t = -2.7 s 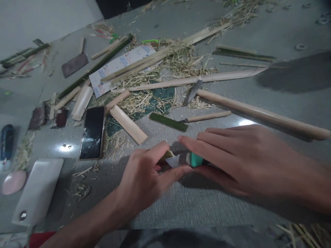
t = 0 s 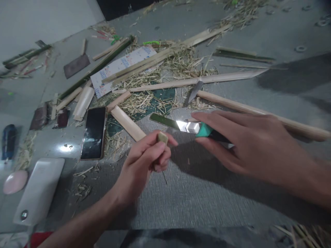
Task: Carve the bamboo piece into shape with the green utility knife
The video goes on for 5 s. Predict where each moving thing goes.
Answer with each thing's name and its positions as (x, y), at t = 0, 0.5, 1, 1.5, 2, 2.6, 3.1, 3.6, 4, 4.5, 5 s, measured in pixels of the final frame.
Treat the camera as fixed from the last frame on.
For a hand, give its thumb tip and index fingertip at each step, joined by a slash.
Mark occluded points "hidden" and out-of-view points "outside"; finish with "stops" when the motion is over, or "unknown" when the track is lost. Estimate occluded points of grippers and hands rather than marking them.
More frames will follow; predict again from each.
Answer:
green utility knife: (204, 130) (203, 130) (203, 155) (198, 166) (198, 170) (199, 170) (200, 172) (205, 155) (208, 134) (203, 150) (199, 163)
pale carved bamboo piece with rounded end: (161, 143) (161, 141) (160, 150) (166, 162) (165, 165) (166, 165) (166, 169) (166, 166) (171, 151) (167, 152) (170, 156)
left hand: (168, 143)/(176, 148) (165, 142)/(161, 133) (180, 165)/(169, 165) (208, 194)/(171, 180) (207, 195)/(167, 183) (206, 194)/(167, 184) (202, 191)/(164, 185) (190, 178)/(171, 184) (168, 147)/(190, 148) (181, 163)/(177, 162) (202, 186)/(171, 174)
right hand: (202, 135)/(193, 122) (199, 137)/(191, 124) (198, 166)/(183, 141) (194, 178)/(181, 156) (194, 184)/(182, 161) (194, 182)/(180, 159) (194, 185)/(181, 162) (200, 165)/(184, 141) (202, 143)/(190, 124) (196, 163)/(185, 138) (193, 174)/(185, 154)

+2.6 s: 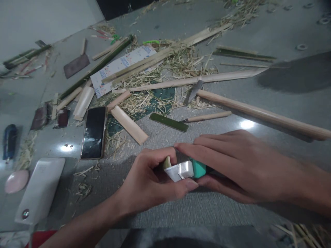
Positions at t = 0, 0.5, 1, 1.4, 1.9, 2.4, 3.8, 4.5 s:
green utility knife: (199, 169) (199, 171) (205, 155) (208, 133) (202, 149) (198, 163) stops
pale carved bamboo piece with rounded end: (165, 165) (166, 168) (166, 166) (171, 150) (167, 152) (169, 156) (164, 154) (163, 158)
left hand: (206, 193)/(167, 183) (202, 190)/(164, 184) (190, 177)/(171, 183) (168, 146)/(190, 147) (181, 162)/(177, 161) (201, 185)/(171, 174) (201, 182)/(173, 168) (192, 172)/(163, 178)
right hand: (194, 181)/(180, 158) (194, 184)/(181, 161) (200, 164)/(184, 140) (201, 142)/(190, 123) (196, 162)/(184, 138) (193, 173)/(185, 154) (193, 172)/(180, 149) (194, 170)/(182, 150)

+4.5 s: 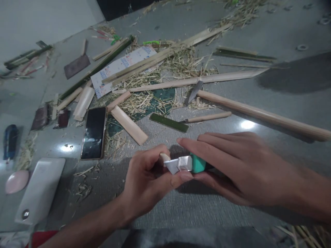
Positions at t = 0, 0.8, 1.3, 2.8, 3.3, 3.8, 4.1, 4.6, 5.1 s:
green utility knife: (198, 163) (198, 164) (197, 172) (205, 129) (202, 130) (205, 131) (207, 129) (203, 142) (217, 127)
pale carved bamboo piece with rounded end: (163, 159) (160, 160) (167, 165) (165, 144) (162, 148) (161, 151) (163, 155) (182, 164) (175, 142)
left hand: (192, 173)/(163, 179) (207, 192)/(164, 179) (217, 202)/(172, 186) (170, 142)/(167, 133) (168, 144)/(155, 144) (162, 151)/(153, 145) (165, 149)/(154, 144) (189, 164)/(173, 156) (170, 148)/(163, 143)
right hand: (194, 171)/(182, 151) (192, 176)/(181, 151) (192, 182)/(183, 165) (199, 135)/(190, 123) (196, 137)/(188, 125) (200, 136)/(188, 127) (203, 135)/(189, 124) (186, 157)/(200, 166) (192, 136)/(201, 139)

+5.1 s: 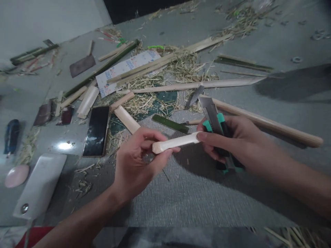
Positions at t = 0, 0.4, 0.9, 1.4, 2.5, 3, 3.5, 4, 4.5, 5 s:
green utility knife: (216, 130) (211, 138) (211, 135) (206, 157) (205, 154) (203, 156) (202, 157) (205, 160) (207, 159) (206, 157)
pale carved bamboo piece with rounded end: (177, 142) (170, 140) (155, 140) (187, 126) (178, 129) (174, 129) (178, 130) (176, 129) (179, 131) (179, 133)
left hand: (172, 148)/(165, 143) (171, 145)/(170, 140) (176, 150)/(174, 152) (179, 153)/(179, 143) (181, 152)/(184, 167) (182, 154)/(180, 171) (183, 158)/(185, 173) (180, 157)/(183, 173) (178, 161)/(186, 176) (183, 159)/(183, 175)
right hand: (193, 137)/(201, 141) (190, 157)/(200, 158) (191, 150)/(199, 156) (199, 182)/(203, 161) (198, 175)/(207, 160) (194, 176)/(206, 160) (193, 178)/(204, 161) (199, 183)/(204, 161) (199, 182)/(207, 163) (199, 183)/(208, 160)

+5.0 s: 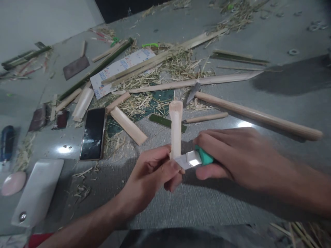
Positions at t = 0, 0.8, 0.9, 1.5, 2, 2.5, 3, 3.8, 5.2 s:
green utility knife: (204, 156) (206, 154) (206, 155) (218, 139) (219, 148) (217, 152) (223, 126) (206, 142) (206, 142)
pale carved bamboo piece with rounded end: (176, 132) (174, 133) (178, 134) (186, 149) (180, 152) (177, 151) (176, 153) (173, 148) (173, 147)
left hand: (181, 160)/(182, 176) (177, 157)/(180, 172) (183, 160)/(183, 175) (177, 154)/(168, 172) (175, 157)/(169, 152) (173, 154)/(171, 150) (181, 147)/(181, 166) (172, 145)/(176, 163) (168, 143)/(174, 163)
right hand: (198, 183)/(207, 159) (202, 178)/(205, 154) (201, 179)/(204, 156) (198, 144)/(208, 147) (195, 159)/(221, 161) (198, 162)/(221, 167) (196, 137)/(191, 130) (199, 143)/(210, 158) (195, 149)/(193, 150)

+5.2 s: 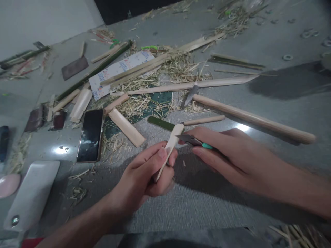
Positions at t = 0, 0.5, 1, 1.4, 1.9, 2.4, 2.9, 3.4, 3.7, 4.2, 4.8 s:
left hand: (165, 146)/(171, 166) (170, 148)/(170, 168) (177, 151)/(172, 173) (169, 149)/(172, 169) (168, 149)/(170, 169) (172, 150)/(172, 173) (176, 152)/(169, 174) (171, 151)/(168, 171) (179, 151)/(168, 175) (173, 152)/(171, 174) (165, 151)/(167, 174)
right hand: (192, 152)/(190, 153) (191, 150)/(195, 156) (189, 154)/(197, 160) (193, 152)/(202, 160) (192, 153)/(193, 159) (193, 154)/(187, 156) (192, 154)/(189, 158) (192, 153)/(189, 159) (192, 156)/(191, 161) (192, 154)/(192, 161) (193, 153)/(172, 145)

